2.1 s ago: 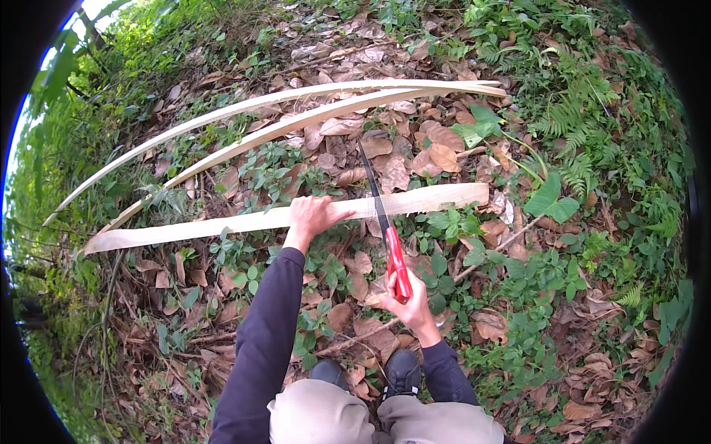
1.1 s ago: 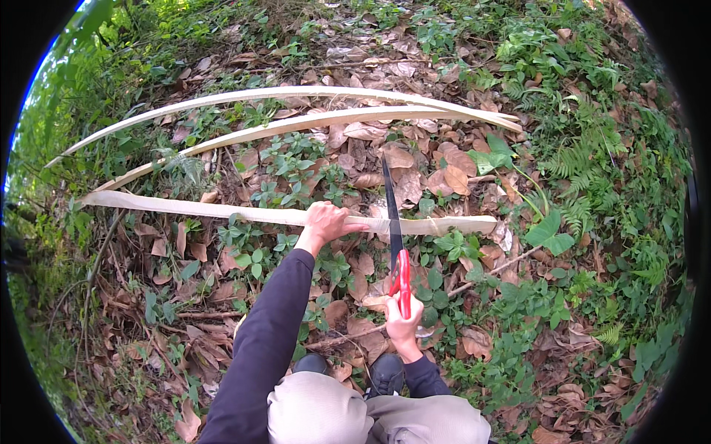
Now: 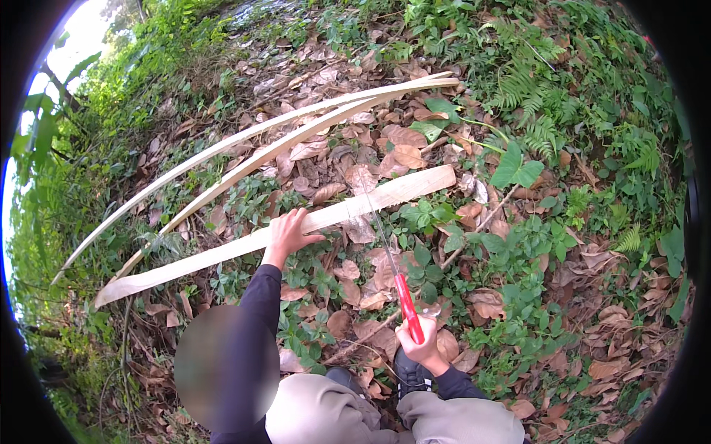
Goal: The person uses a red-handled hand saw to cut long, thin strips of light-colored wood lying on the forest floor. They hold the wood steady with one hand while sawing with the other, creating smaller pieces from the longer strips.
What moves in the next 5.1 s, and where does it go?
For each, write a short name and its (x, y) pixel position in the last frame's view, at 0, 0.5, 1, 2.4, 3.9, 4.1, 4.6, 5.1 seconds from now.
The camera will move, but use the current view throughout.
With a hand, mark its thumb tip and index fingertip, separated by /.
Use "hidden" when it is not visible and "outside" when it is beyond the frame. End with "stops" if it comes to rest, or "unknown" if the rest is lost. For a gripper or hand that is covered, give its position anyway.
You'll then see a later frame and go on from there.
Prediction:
red-handled hand saw: (399, 276) (387, 283) (379, 281) (380, 271) (373, 262) (368, 244) (373, 251) (354, 215)
long flat pale wood strip: (264, 236) (297, 226) (300, 228) (282, 232) (283, 231) (284, 230) (275, 229) (271, 236)
left hand: (320, 235)/(301, 216) (298, 239)/(291, 223) (304, 242)/(289, 229) (308, 231)/(301, 219) stops
right hand: (399, 328)/(407, 335) (392, 334)/(402, 339) (388, 332)/(398, 336) (386, 322)/(395, 327) (377, 311)/(385, 318) (373, 296)/(382, 303) (376, 298)/(385, 306) (362, 266)/(371, 274)

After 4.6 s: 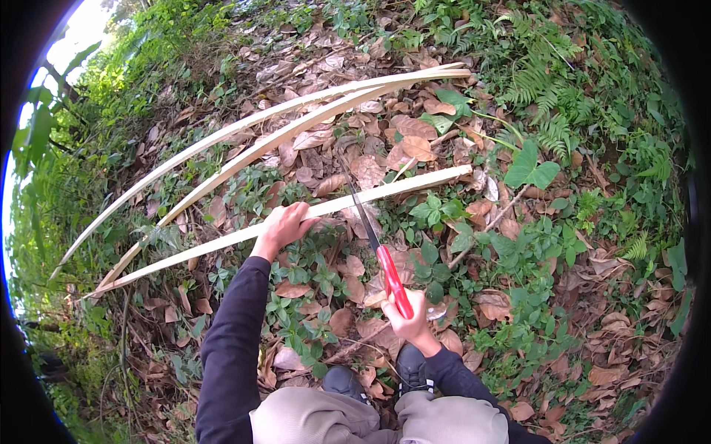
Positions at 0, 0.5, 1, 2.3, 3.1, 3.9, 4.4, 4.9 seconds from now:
red-handled hand saw: (381, 249) (363, 210) (356, 197) (363, 217) (361, 208) (355, 191) (362, 213) (378, 236)
right hand: (384, 298)/(392, 307) (369, 264)/(379, 273) (362, 248)/(370, 257) (372, 269)/(380, 278) (367, 262)/(376, 271) (359, 242)/(369, 252) (369, 266)/(378, 273) (381, 283)/(390, 290)

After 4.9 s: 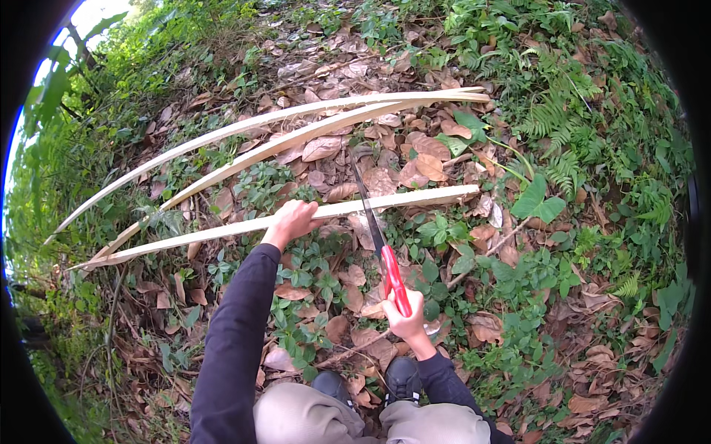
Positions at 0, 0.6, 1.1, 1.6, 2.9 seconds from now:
red-handled hand saw: (386, 249) (373, 222) (373, 216) (370, 203) (378, 245)
long flat pale wood strip: (276, 221) (275, 233) (274, 232) (278, 238) (276, 218)
left hand: (321, 220)/(308, 214) (322, 229)/(311, 221) (323, 229)/(312, 222) (323, 237)/(313, 228) (321, 218)/(307, 212)
right hand: (382, 294)/(390, 302) (373, 270)/(382, 279) (374, 263)/(382, 273) (370, 249)/(378, 260) (375, 303)/(384, 311)

